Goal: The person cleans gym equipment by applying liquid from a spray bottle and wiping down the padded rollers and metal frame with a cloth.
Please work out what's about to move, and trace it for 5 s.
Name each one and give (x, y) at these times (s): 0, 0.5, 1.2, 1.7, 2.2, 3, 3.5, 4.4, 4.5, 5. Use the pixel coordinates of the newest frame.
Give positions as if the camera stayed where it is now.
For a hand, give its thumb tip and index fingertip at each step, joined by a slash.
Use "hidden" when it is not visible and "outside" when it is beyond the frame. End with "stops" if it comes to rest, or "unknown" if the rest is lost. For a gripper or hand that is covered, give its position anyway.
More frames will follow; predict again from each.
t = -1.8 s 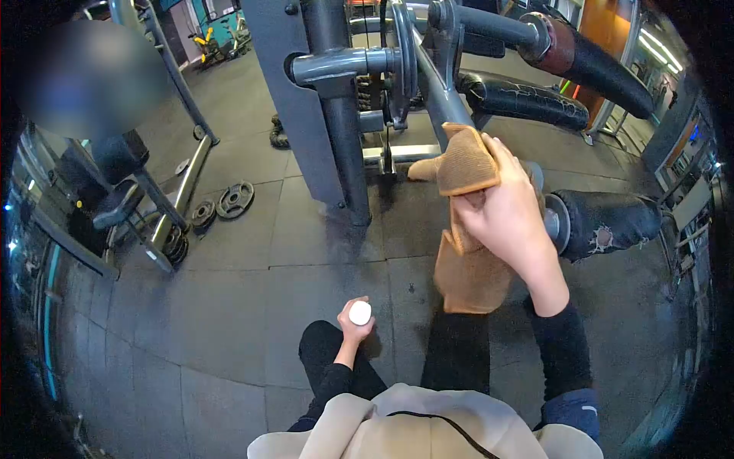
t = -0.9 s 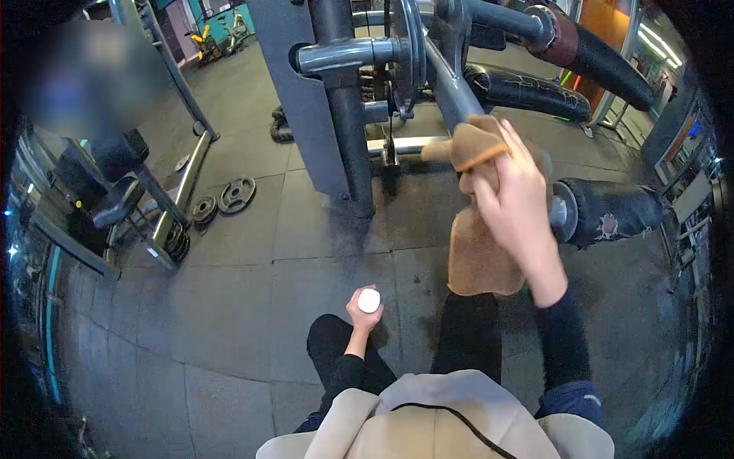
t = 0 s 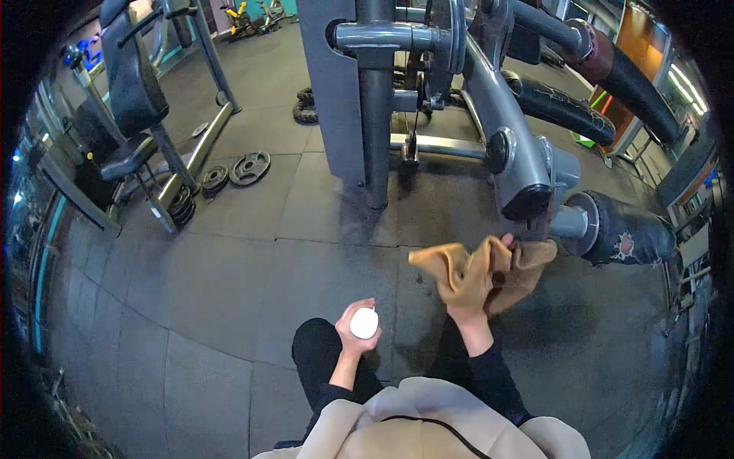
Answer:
brown cleaning cloth: (482, 270) (400, 244) (450, 181) (462, 191) (459, 259) (438, 150) (434, 163) (568, 203) (559, 201) (528, 258)
spray bottle of yellow liquid with white top: (365, 325) (360, 344) (361, 339) (371, 339) (383, 331) (393, 349) (389, 339) (394, 343) stops
left hand: (376, 324)/(371, 307) (376, 343)/(371, 327) (376, 338)/(370, 323) (386, 338)/(381, 322) (396, 332)/(387, 316) (404, 349)/(402, 333) (403, 340)/(400, 323) (406, 345)/(405, 328) stops
right hand: (438, 270)/(481, 244) (445, 214)/(428, 202) (499, 135)/(489, 110) (512, 164)/(496, 137) (511, 254)/(493, 231) (440, 155)/(433, 145) (448, 167)/(440, 154) (560, 222)/(558, 214) (543, 217)/(545, 209) (531, 263)/(525, 265)

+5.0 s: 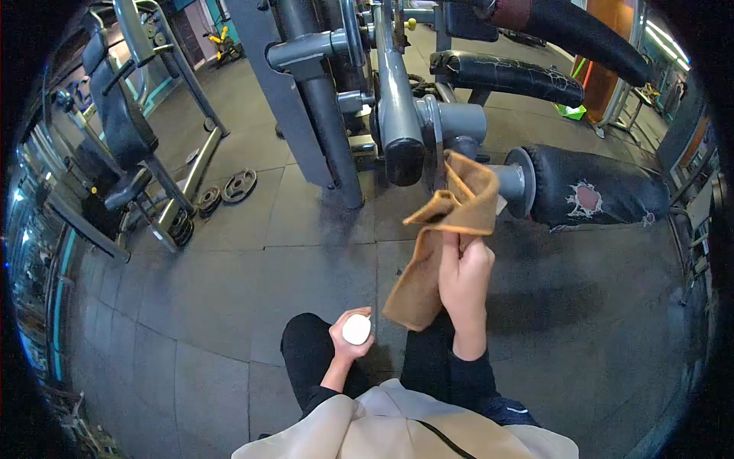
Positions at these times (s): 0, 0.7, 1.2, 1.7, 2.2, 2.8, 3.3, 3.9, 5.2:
brown cleaning cloth: (445, 224) (539, 125) (443, 127) (443, 123) (446, 126) (446, 133) (449, 134) (427, 109) (436, 124)
spray bottle of yellow liquid with white top: (357, 332) (290, 206) (338, 139) (333, 140) (340, 131) (341, 137) (348, 145) (320, 203) (336, 240)
left hand: (370, 333)/(366, 317) (311, 203)/(318, 163) (380, 65)/(379, 64) (378, 73)/(377, 71) (400, 74)/(385, 69) (397, 74)/(388, 70) (395, 83)/(389, 74) (323, 184)/(313, 157) (336, 229)/(333, 202)
right hand: (445, 228)/(448, 233) (581, 109)/(554, 91) (468, 81)/(434, 68) (479, 92)/(446, 69) (480, 88)/(448, 67) (477, 87)/(442, 69) (481, 83)/(448, 67) (398, 2)/(396, 1) (360, 49)/(405, 63)

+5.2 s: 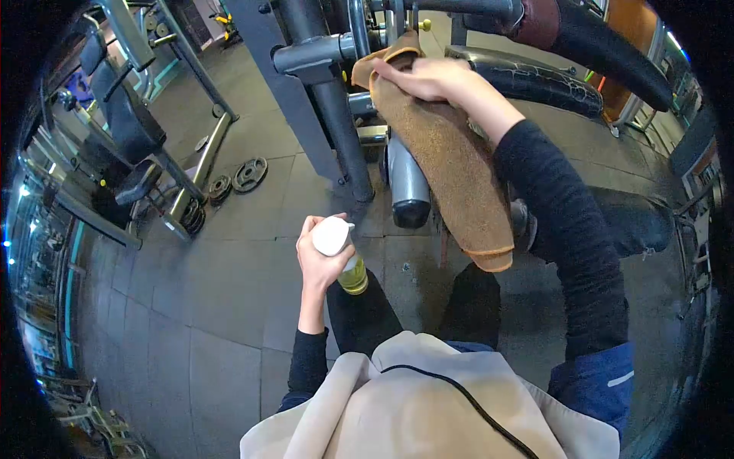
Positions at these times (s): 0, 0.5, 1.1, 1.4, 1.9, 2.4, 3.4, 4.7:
brown cleaning cloth: (445, 149) (461, 159) (474, 144) (474, 142) (486, 136) (478, 114) (489, 91) (425, 78)
spray bottle of yellow liquid with white top: (344, 258) (350, 269) (335, 276) (332, 282) (331, 280) (321, 288) (330, 291) (330, 300)
left hand: (344, 247)/(341, 221) (352, 258)/(348, 234) (339, 270)/(334, 246) (336, 273)/(331, 250) (334, 273)/(326, 253) (324, 283)/(317, 264) (336, 289)/(326, 262) (326, 295)/(316, 276)
right hand: (368, 71)/(417, 78) (451, 67)/(452, 81) (407, 68)/(413, 67) (405, 69)/(412, 77) (471, 31)/(453, 45) (421, 34)/(435, 18) (461, 7)/outside (421, 21)/(411, 38)

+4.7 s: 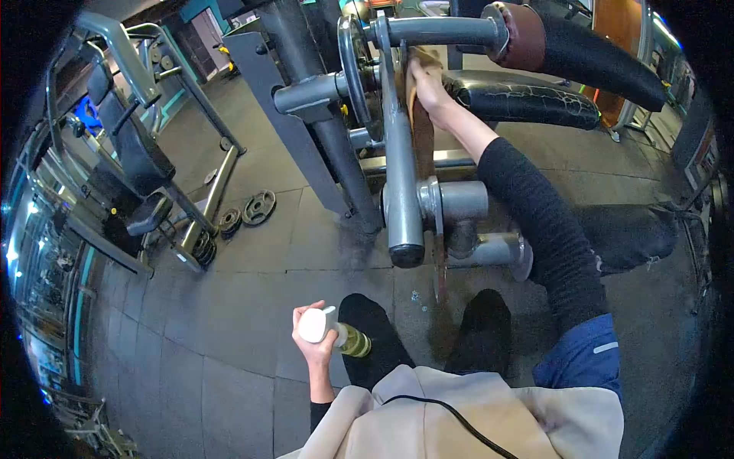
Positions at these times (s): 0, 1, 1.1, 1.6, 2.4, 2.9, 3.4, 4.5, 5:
brown cleaning cloth: (420, 115) (460, 114) (486, 120) (492, 138) (488, 137) (485, 128) (487, 133) (484, 56) (438, 80)
spray bottle of yellow liquid with white top: (337, 335) (336, 304) (320, 278) (365, 129) (400, 89) (424, 77) (379, 96) (319, 239) (329, 325)
left hand: (333, 331)/(323, 313) (336, 296)/(330, 273) (329, 269)/(318, 241) (416, 23)/(409, 31) (450, 14)/(439, 13) (470, 26)/(457, 24) (425, 15)/(416, 16) (326, 205)/(312, 185) (330, 316)/(324, 299)
right hand: (411, 57)/(404, 73) (492, 83)/(465, 89) (517, 84)/(490, 83) (517, 95)/(496, 92) (516, 92)/(494, 88) (516, 88)/(492, 84) (516, 87)/(493, 84) outside (413, 32)/(413, 12)

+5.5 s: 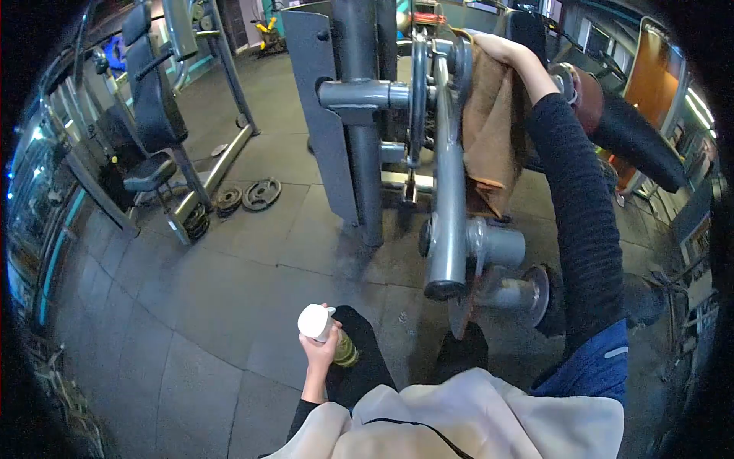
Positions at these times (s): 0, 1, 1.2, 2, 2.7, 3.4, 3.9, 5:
brown cleaning cloth: (491, 120) (508, 121) (516, 131) (495, 124) (532, 139) (539, 143) (520, 123) (500, 121)
spray bottle of yellow liquid with white top: (333, 339) (338, 329) (337, 331) (346, 327) (342, 331) (331, 331) (331, 334) (342, 330)
left hand: (334, 325)/(324, 307) (339, 314)/(334, 302) (339, 317)/(330, 301) (351, 309)/(343, 304) (345, 313)/(337, 309) (335, 314)/(328, 309) (331, 317)/(321, 301) (346, 312)/(340, 307)
right hand: (462, 38)/(460, 36) (508, 89)/(504, 68) (509, 85)/(503, 85) (501, 74)/(501, 54) (552, 87)/(542, 65) (552, 107)/(531, 80) (536, 79)/(540, 66) (511, 83)/(508, 59)

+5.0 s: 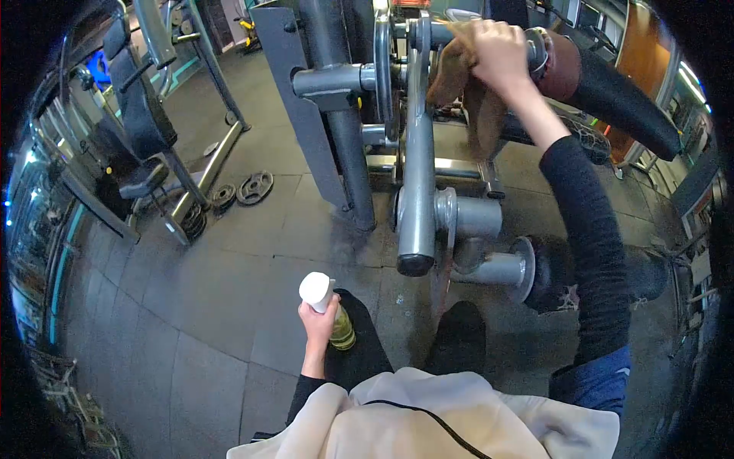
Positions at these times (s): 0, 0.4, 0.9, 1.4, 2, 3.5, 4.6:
brown cleaning cloth: (473, 92) (458, 95) (456, 97) (459, 98) (470, 102) (454, 84) (468, 92)
spray bottle of yellow liquid with white top: (331, 313) (334, 307) (342, 308) (340, 309) (337, 312) (340, 313) (357, 308)
left hand: (334, 295)/(328, 290) (336, 287)/(331, 283) (345, 291)/(338, 284) (347, 294)/(338, 287) (345, 297)/(336, 291) (346, 296)/(335, 291) (366, 293)/(356, 284)
right hand: (481, 52)/(474, 28) (453, 43)/(447, 27) (446, 46)/(449, 31) (457, 36)/(452, 26) (461, 48)/(451, 36) (461, 40)/(461, 24) (473, 52)/(466, 24)

